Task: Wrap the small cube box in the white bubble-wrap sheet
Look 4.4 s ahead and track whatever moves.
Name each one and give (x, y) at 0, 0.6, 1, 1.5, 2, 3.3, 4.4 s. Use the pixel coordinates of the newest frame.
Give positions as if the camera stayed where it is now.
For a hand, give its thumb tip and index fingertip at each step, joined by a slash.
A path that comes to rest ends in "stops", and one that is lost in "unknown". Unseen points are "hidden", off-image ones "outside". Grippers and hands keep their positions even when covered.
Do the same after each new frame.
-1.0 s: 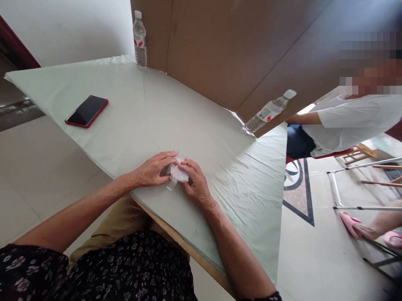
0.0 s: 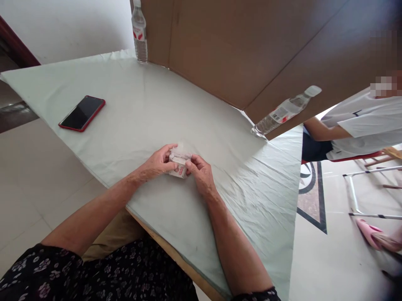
left hand: (178, 167)/(178, 146) (177, 168)/(180, 149) (177, 161)/(179, 150) (174, 155)/(178, 149) (173, 156)/(176, 147) (171, 166)/(177, 146) (171, 162)/(176, 148)
right hand: (185, 161)/(182, 157) (182, 152)/(181, 153) (183, 158)/(180, 159) (178, 170)/(174, 169) (177, 174)/(187, 147) (174, 172)/(181, 152) (178, 160)/(175, 164)

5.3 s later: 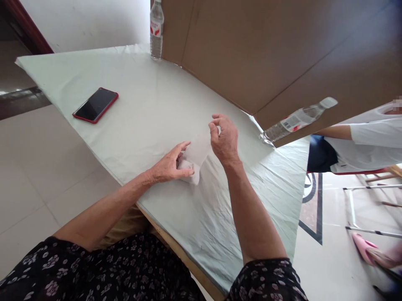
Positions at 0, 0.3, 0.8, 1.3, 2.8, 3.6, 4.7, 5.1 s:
small cream cube box with red logo: (186, 170) (187, 172) (189, 170) (188, 167) (221, 168) (236, 180) stops
white bubble-wrap sheet: (196, 157) (197, 154) (196, 154) (193, 157) (190, 168) stops
left hand: (193, 172)/(191, 143) (191, 161)/(190, 157) (192, 167)/(190, 155) (165, 151)/(164, 152) (178, 190)/(180, 161) (179, 190)/(180, 162) (178, 183)/(179, 163) (177, 185)/(180, 159)
right hand: (212, 124)/(208, 126) (216, 115)/(212, 120) (203, 155)/(203, 160) (213, 160)/(214, 164) (216, 174)/(222, 161) (186, 179)/(192, 162) (188, 179)/(192, 164) (232, 181)/(239, 169)

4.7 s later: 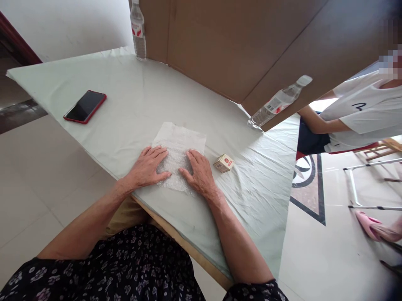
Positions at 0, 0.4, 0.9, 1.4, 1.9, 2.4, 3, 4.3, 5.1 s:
small cream cube box with red logo: (224, 163) (224, 162) (175, 158) (176, 158) (177, 158) (176, 157) (178, 156) (173, 161) (168, 161)
white bubble-wrap sheet: (178, 156) (178, 156) (178, 156) (178, 156) (178, 156) (179, 147) (180, 146) (179, 149) (177, 149)
left hand: (170, 172)/(170, 154) (169, 174)/(170, 150) (170, 174)/(169, 147) (170, 174)/(169, 147) (154, 183)/(164, 171) (167, 161)/(169, 163) (174, 155)/(171, 159) (175, 156)/(173, 152) (155, 155)/(144, 145)
right hand: (179, 167)/(182, 153) (222, 165)/(228, 153) (177, 165)/(175, 150) (177, 165)/(177, 151) (177, 168)/(179, 148) (189, 164)/(185, 149) (183, 158)/(185, 162) (178, 162)/(173, 161) (171, 164)/(168, 158)

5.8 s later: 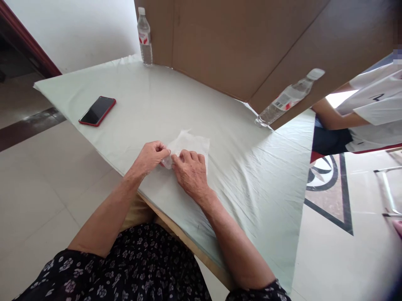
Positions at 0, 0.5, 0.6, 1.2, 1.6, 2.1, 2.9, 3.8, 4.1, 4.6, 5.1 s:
small cream cube box with red logo: (172, 161) (175, 162) (176, 163) (183, 159) (184, 159) (184, 160) hidden hidden hidden hidden hidden
left hand: (171, 152)/(165, 154) (168, 158)/(178, 157) (168, 159)/(179, 159) (176, 160)/(184, 161) (178, 160)/(184, 160) (181, 160)/(185, 162) (181, 160)/(181, 156) (181, 160)/(187, 153) (181, 160)/(186, 157) (182, 161)/(188, 157) (181, 160)/(184, 155)
right hand: (176, 163)/(174, 159) (179, 166)/(178, 162) (182, 166)/(178, 162) (204, 165)/(213, 156) unknown

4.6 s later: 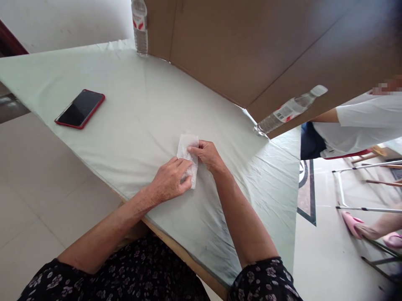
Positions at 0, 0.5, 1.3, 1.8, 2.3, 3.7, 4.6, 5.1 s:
small cream cube box with red logo: hidden hidden (184, 180) (185, 174) (185, 168) (185, 166) (184, 165) (190, 161)
white bubble-wrap sheet: (188, 157) (191, 159) (184, 179) (186, 171) (187, 162) (185, 165) (183, 165) (189, 161)
left hand: (186, 174)/(192, 169) (184, 172)/(187, 167) (176, 184)/(184, 173) (184, 162)/(176, 168) (187, 165)/(184, 148) (187, 157)/(186, 154) (182, 153)/(185, 155) (179, 154)/(179, 143)
right hand: (189, 148)/(190, 150) (192, 156)/(190, 155) (193, 185)/(183, 175) (193, 169)/(187, 162) (187, 166)/(191, 150) (187, 154)/(187, 154) (187, 172)/(197, 142) (186, 171)/(195, 145)

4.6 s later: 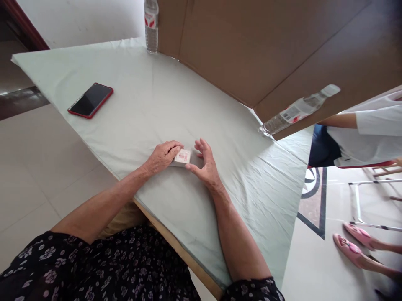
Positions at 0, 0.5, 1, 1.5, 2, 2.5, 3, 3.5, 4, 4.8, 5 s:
white bubble-wrap sheet: (182, 158) (187, 155) (188, 155) (186, 158) (186, 159) (188, 157) (191, 151) (190, 153) (195, 152) (191, 148) (191, 148)
left hand: (180, 146)/(185, 149) (178, 146)/(179, 136) (180, 163)/(184, 136) (179, 164)/(183, 138) (180, 163)/(183, 138) (179, 162)/(187, 138) (184, 165)/(187, 138) (185, 153)/(188, 145) (185, 161)/(181, 152) (173, 148)/(172, 140) (176, 152)/(176, 133)
right hand: (184, 164)/(197, 137) (184, 164)/(195, 140) (183, 165)/(196, 139) (189, 161)/(193, 145) (191, 157)/(191, 153) (195, 147)/(191, 149) (205, 121)/(201, 124) (208, 130)/(211, 130) (207, 151)/(205, 154) (210, 150)/(211, 145) (207, 152)/(206, 146)

